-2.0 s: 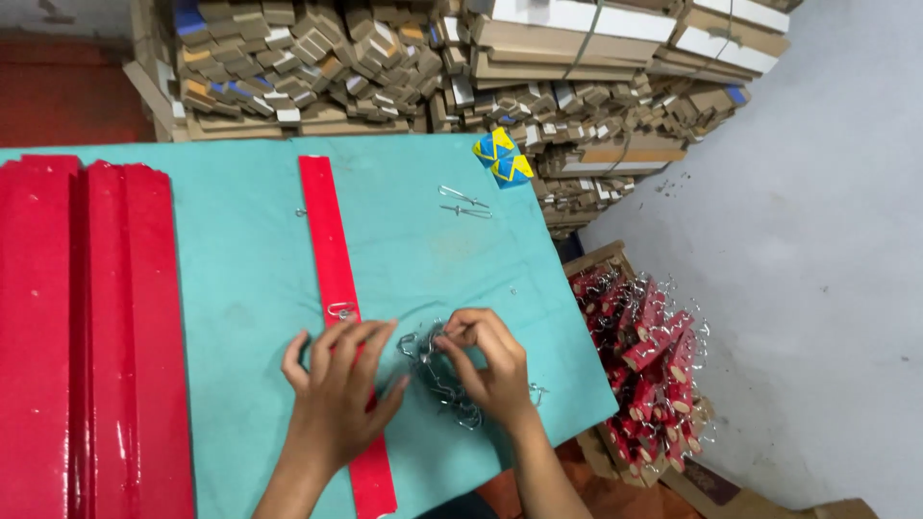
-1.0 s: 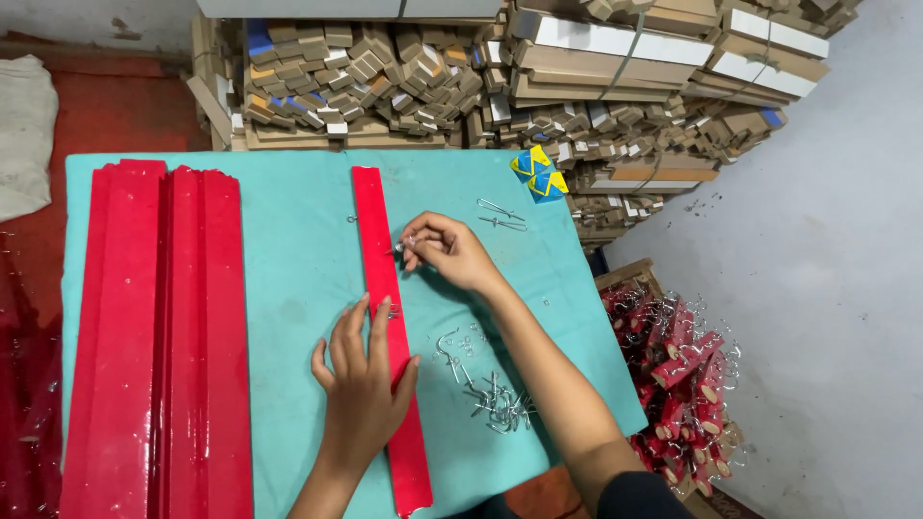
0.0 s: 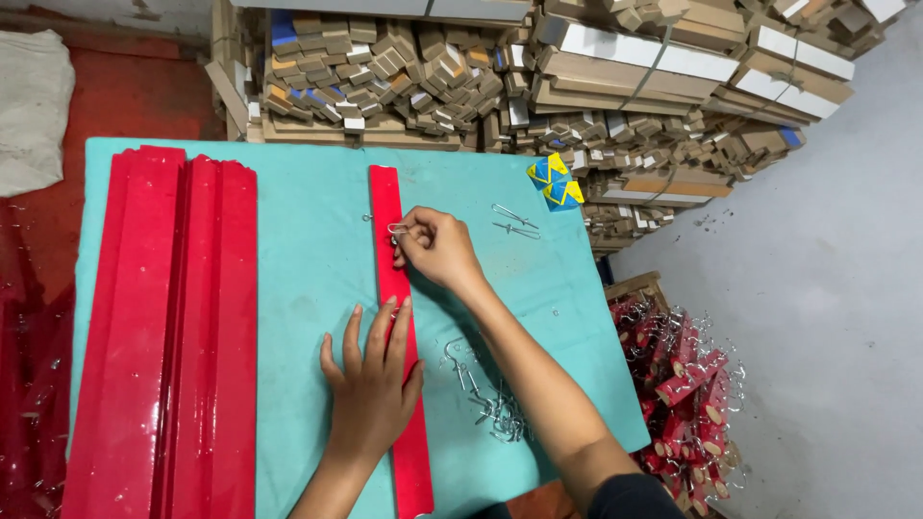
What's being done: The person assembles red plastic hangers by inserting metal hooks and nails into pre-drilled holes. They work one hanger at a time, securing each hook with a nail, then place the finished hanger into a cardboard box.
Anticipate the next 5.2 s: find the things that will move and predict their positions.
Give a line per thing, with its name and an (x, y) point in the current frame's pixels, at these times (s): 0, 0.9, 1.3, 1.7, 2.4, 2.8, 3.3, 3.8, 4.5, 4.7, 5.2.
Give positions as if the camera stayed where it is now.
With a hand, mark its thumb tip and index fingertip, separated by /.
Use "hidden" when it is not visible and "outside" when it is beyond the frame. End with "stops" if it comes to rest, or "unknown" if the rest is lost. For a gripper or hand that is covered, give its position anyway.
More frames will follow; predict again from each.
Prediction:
metal hook: hidden (476, 398) (455, 363) (446, 371) (429, 215) (420, 170) (415, 171) (417, 171) (398, 177) stops
tangled bunch of metal hooks: (493, 404) (493, 404) (493, 404) (493, 404) (493, 404) (493, 404) (493, 404) (493, 404) (493, 404) (493, 404) (485, 378)
left hand: (417, 359)/(408, 307) (427, 362)/(423, 319) (451, 380)/(454, 345) (434, 371)/(438, 376) (434, 361)/(420, 304) (431, 364)/(420, 306) (429, 365)/(420, 308) (428, 366)/(420, 308) (429, 367)/(420, 311) (428, 362)/(416, 310) (424, 360)/(412, 313)
right hand: (402, 236)/(400, 243) (472, 406)/(478, 394) (454, 366)/(453, 362) (452, 403)/(449, 369) (433, 212)/(437, 219) (414, 170)/(419, 177) (412, 169)/(417, 177) (412, 169)/(418, 177) (395, 190)/(407, 175) (455, 286)/(462, 276) (479, 378)/(488, 358)

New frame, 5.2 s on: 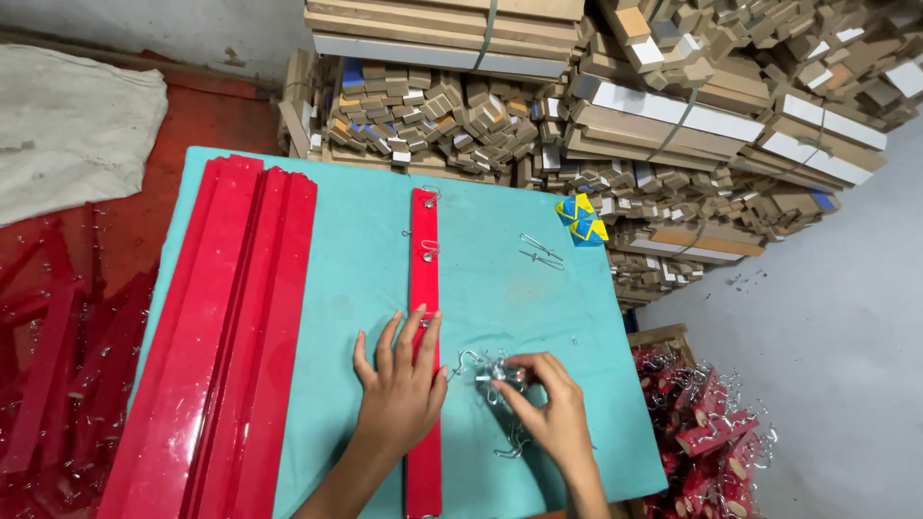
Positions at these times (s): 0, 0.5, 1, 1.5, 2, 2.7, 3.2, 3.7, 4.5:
metal hook: hidden hidden (486, 334) (493, 339) (478, 345) (444, 389) (442, 390) (428, 398) (430, 381)
tangled bunch of metal hooks: (500, 378) (541, 338) (479, 343) (473, 355) (472, 362) (478, 356) stops
left hand: (443, 363)/(437, 316) (443, 363)/(436, 316) (448, 363)/(440, 317) (450, 368)/(450, 327) (455, 368)/(454, 330) (418, 398)/(426, 386) (412, 423)/(418, 384) (440, 468)/(411, 374) (444, 495)/(422, 396)
right hand: (494, 386)/(504, 369) (533, 346)/(566, 319) (476, 346)/(487, 328) (485, 347)/(493, 345) (472, 356)/(478, 357) (447, 390)/(444, 391) (445, 393)/(442, 396) (430, 408)/(431, 407) (482, 344)/(489, 347)

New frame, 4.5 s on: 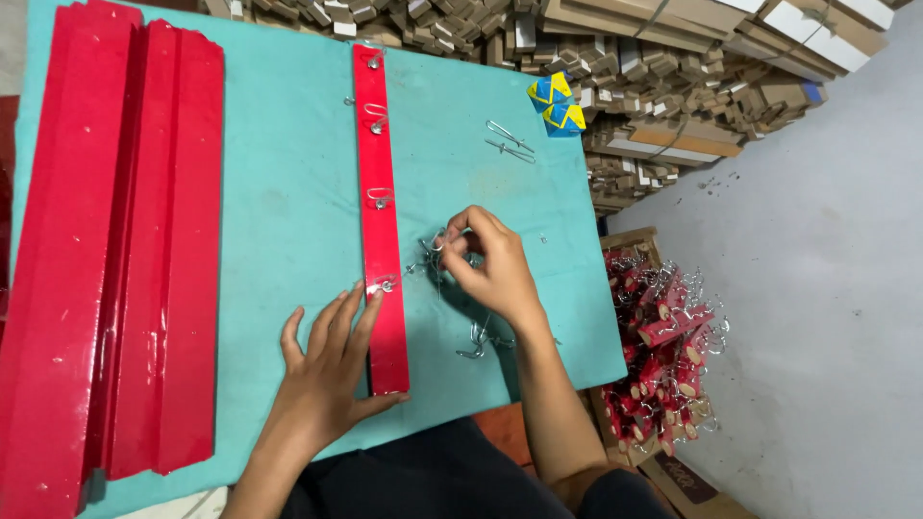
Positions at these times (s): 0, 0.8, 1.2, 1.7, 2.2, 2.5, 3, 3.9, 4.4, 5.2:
red hanger bar: (379, 216) (379, 216) (379, 216) (358, 211) (363, 226) (484, 228) (693, 297) (772, 411) (728, 385) (703, 368)
metal hook: (376, 118) (376, 118) (376, 118) (376, 118) (376, 118) (531, 132) (764, 241) hidden hidden hidden
metal hook: (372, 56) (372, 56) (372, 56) (372, 56) (372, 56) (551, 75) (709, 236) (860, 389) hidden hidden
metal hook: (384, 285) (384, 285) (384, 285) (384, 285) (359, 292) (443, 304) (638, 342) hidden hidden hidden
metal hook: (441, 242) (420, 350) (395, 370) (370, 369) (369, 387) (406, 395) (559, 402) (689, 430) (677, 400) hidden
left hand: (408, 400)/(377, 302) (392, 398)/(389, 356) (393, 409)/(357, 312) (386, 402)/(335, 298) (398, 430)/(319, 299) (436, 412)/(399, 331) (584, 405)/(569, 359) (744, 441)/(713, 404) (708, 429)/(697, 384) (703, 412)/(712, 376)
right hand: (443, 245)/(450, 247) (418, 350)/(431, 359) (393, 361)/(400, 377) (413, 321)/(410, 285) (365, 272)/(371, 246) (443, 286)/(453, 259) (615, 330)/(622, 309) (761, 390)/(732, 389) (734, 365)/(710, 365) (720, 346)/(696, 350)

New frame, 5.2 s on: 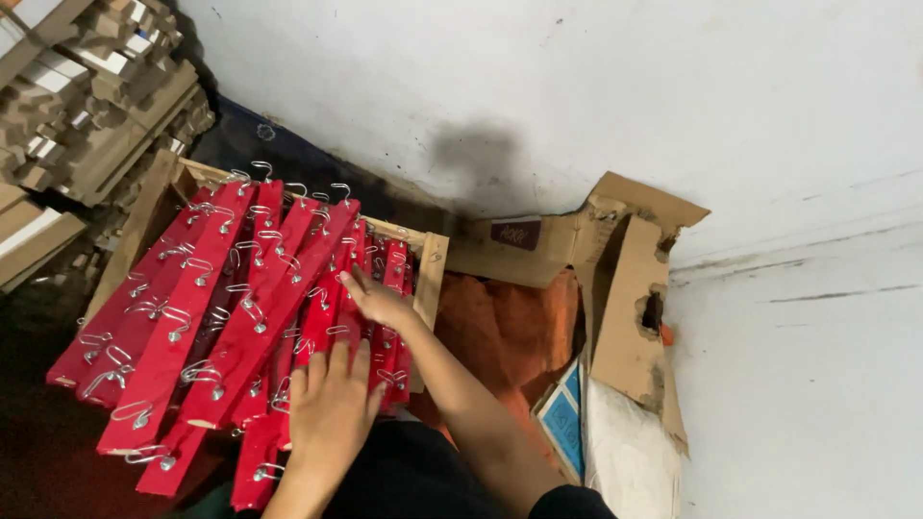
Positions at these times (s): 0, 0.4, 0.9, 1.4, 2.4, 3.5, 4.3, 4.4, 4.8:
red hanger bar: (346, 326) (387, 338) (387, 338) (387, 338) hidden hidden hidden hidden hidden
left hand: (381, 388)/(353, 339) (371, 373)/(319, 335) (384, 355)/(338, 291) (373, 345)/(336, 303) (358, 338)/(324, 305) (281, 405)/(236, 363) (276, 379)/(265, 355) (265, 378)/(266, 351) (248, 393)/(264, 355)
right hand: (341, 273)/(353, 264) (311, 243)/(324, 225) (315, 253)/(321, 232) (334, 253)/(329, 235) (330, 279)/(320, 261) (267, 354)/(252, 327) (279, 360)/(256, 341) (278, 357)/(257, 339) (276, 349)/(280, 319)

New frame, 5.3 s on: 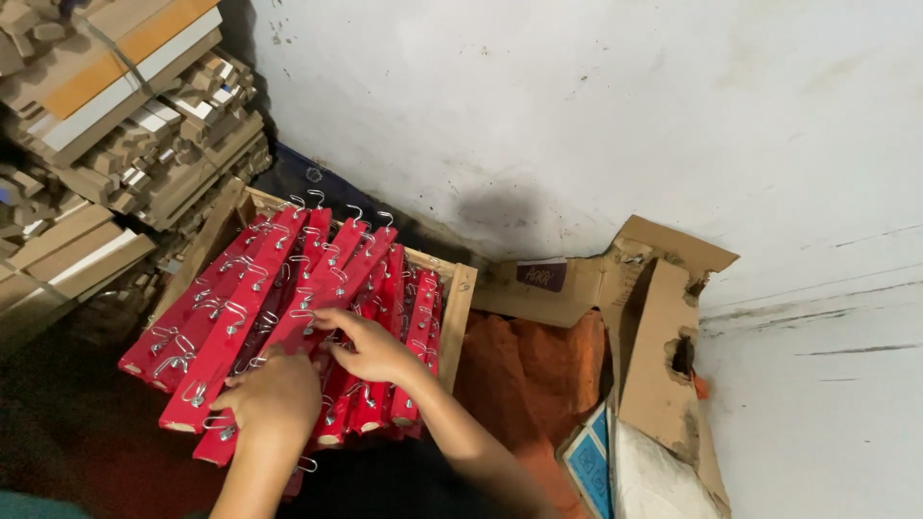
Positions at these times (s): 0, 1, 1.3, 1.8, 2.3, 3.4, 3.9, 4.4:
left hand: (315, 357)/(294, 357) (326, 346)/(279, 351) (330, 354)/(297, 343) (349, 362)/(308, 339) (374, 348)/(332, 322) (389, 367)/(350, 332) (392, 375)/(352, 336) (368, 356)/(352, 321)
right hand: (333, 346)/(314, 313) (334, 347)/(314, 321) (343, 340)/(320, 317) (339, 331)/(320, 314) (344, 332)/(324, 312) (361, 319)/(344, 301) stops

